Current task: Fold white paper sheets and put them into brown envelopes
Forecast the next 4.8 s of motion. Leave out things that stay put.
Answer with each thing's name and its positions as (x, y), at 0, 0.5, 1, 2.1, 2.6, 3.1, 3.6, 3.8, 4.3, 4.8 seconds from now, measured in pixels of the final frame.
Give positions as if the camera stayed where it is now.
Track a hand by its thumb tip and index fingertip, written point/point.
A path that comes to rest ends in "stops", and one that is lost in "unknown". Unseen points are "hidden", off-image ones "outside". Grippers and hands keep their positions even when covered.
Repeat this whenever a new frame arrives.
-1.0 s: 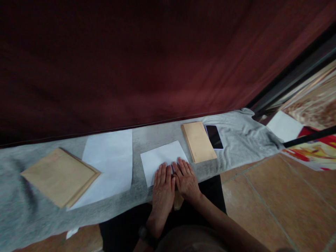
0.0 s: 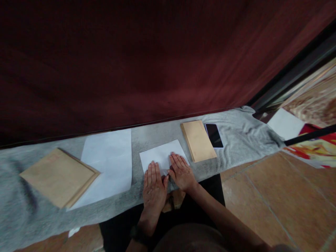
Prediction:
left hand: (165, 177)/(157, 163) (163, 180)/(150, 169) (171, 173)/(165, 159) (155, 171)/(149, 158) (157, 170)/(151, 157) (162, 166)/(161, 153) (158, 162)/(154, 150) (156, 162)/(150, 151) (154, 166)/(144, 156) (167, 176)/(165, 161)
right hand: (169, 170)/(170, 157) (175, 171)/(180, 156) (178, 170)/(181, 156) (170, 160)/(175, 148) (171, 160)/(178, 148) (164, 161)/(164, 151) (164, 157)/(164, 146) (167, 155)/(170, 144) (171, 155)/(178, 144) (168, 164)/(165, 152)

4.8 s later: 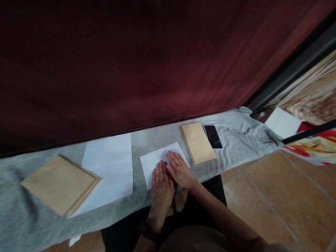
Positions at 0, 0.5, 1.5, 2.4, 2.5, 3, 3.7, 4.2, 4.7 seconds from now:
left hand: (167, 179)/(165, 164) (161, 167)/(158, 155) (169, 188)/(167, 173) (167, 185)/(163, 171) (168, 182)/(167, 167) (161, 178)/(151, 167) (168, 169)/(161, 158) (159, 170)/(146, 160) (167, 167)/(162, 155)
right hand: (168, 167)/(165, 155) (165, 162)/(164, 152) (167, 187)/(166, 171) (173, 182)/(172, 167) (169, 180)/(167, 167) (174, 170)/(177, 155) (168, 165)/(165, 155) (172, 162)/(178, 149) (166, 162)/(163, 153)

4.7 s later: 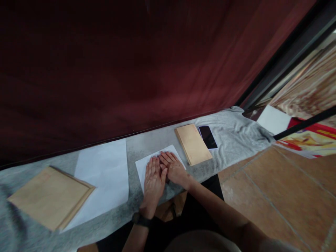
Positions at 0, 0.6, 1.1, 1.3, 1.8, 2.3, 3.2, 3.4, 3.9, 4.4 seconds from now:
folded white paper sheet: (160, 168) (160, 168) (158, 168) (158, 169) (164, 154) (161, 165) stops
left hand: (164, 170)/(159, 158) (152, 172)/(142, 164) (146, 178)/(137, 169) (146, 178)/(136, 170) (149, 176)/(142, 171) (145, 177)/(138, 165) (168, 180)/(161, 167) (167, 184)/(154, 171) (160, 188)/(147, 176) (165, 169)/(160, 159)
right hand: (163, 166)/(159, 157) (167, 159)/(172, 148) (168, 160)/(170, 149) (165, 172)/(164, 157) (177, 155)/(170, 152) (183, 165)/(183, 155) (167, 180)/(163, 167) (169, 179)/(171, 163) (172, 177)/(174, 162) (163, 171)/(159, 161)

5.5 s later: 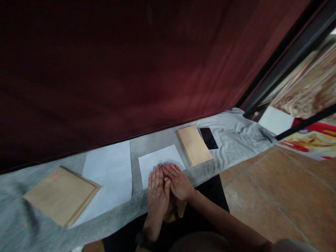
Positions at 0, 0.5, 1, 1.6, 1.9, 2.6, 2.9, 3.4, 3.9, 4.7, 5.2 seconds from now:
left hand: (166, 182)/(160, 168) (164, 185)/(149, 175) (165, 177)/(159, 165) (163, 175)/(151, 166) (160, 171)/(153, 162) (157, 168)/(146, 161) (155, 168)/(145, 161) (163, 161)/(158, 153) (160, 160)/(150, 154) (155, 162)/(144, 156) (164, 164)/(158, 155)
right hand: (167, 179)/(162, 168) (171, 176)/(175, 162) (168, 172)/(165, 161) (171, 169)/(174, 157) (170, 168)/(169, 157) (170, 162)/(172, 151) (171, 161)/(173, 151) (161, 165)/(158, 154) (163, 159)/(164, 150) (167, 158)/(172, 147) (167, 158)/(171, 147)

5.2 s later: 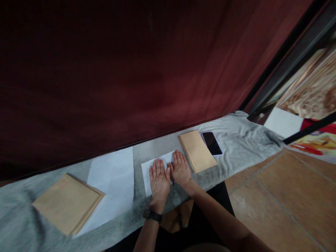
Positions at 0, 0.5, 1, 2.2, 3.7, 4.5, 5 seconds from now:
left hand: (167, 170)/(161, 161) (163, 172)/(163, 162) (164, 170)/(157, 161) (168, 187)/(162, 174) (168, 177)/(163, 165) (160, 178)/(147, 169) (160, 181)/(145, 173)
right hand: (171, 164)/(174, 153) (166, 166)/(162, 160) (166, 167)/(167, 156) (169, 165)/(174, 154) (172, 178)/(170, 168) (168, 164)/(171, 153) (177, 169)/(178, 158)

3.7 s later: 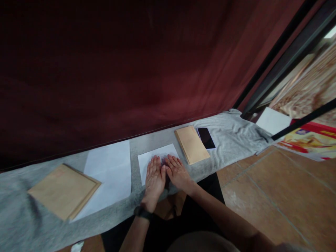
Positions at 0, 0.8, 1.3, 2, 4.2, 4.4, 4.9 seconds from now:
folded white paper sheet: (160, 164) (159, 164) (160, 163) (160, 163) (154, 172) (156, 177) (156, 175)
left hand: (163, 169)/(159, 158) (156, 169)/(143, 161) (155, 172)/(141, 164) (155, 172)/(142, 165) (143, 169)/(141, 162) (139, 182)/(138, 172) (148, 196)/(150, 189)
right hand: (167, 169)/(165, 160) (164, 157)/(167, 147) (172, 162)/(174, 152) (174, 161)/(179, 157) (173, 183)/(163, 181) (172, 186)/(166, 186) (170, 182)/(166, 177)

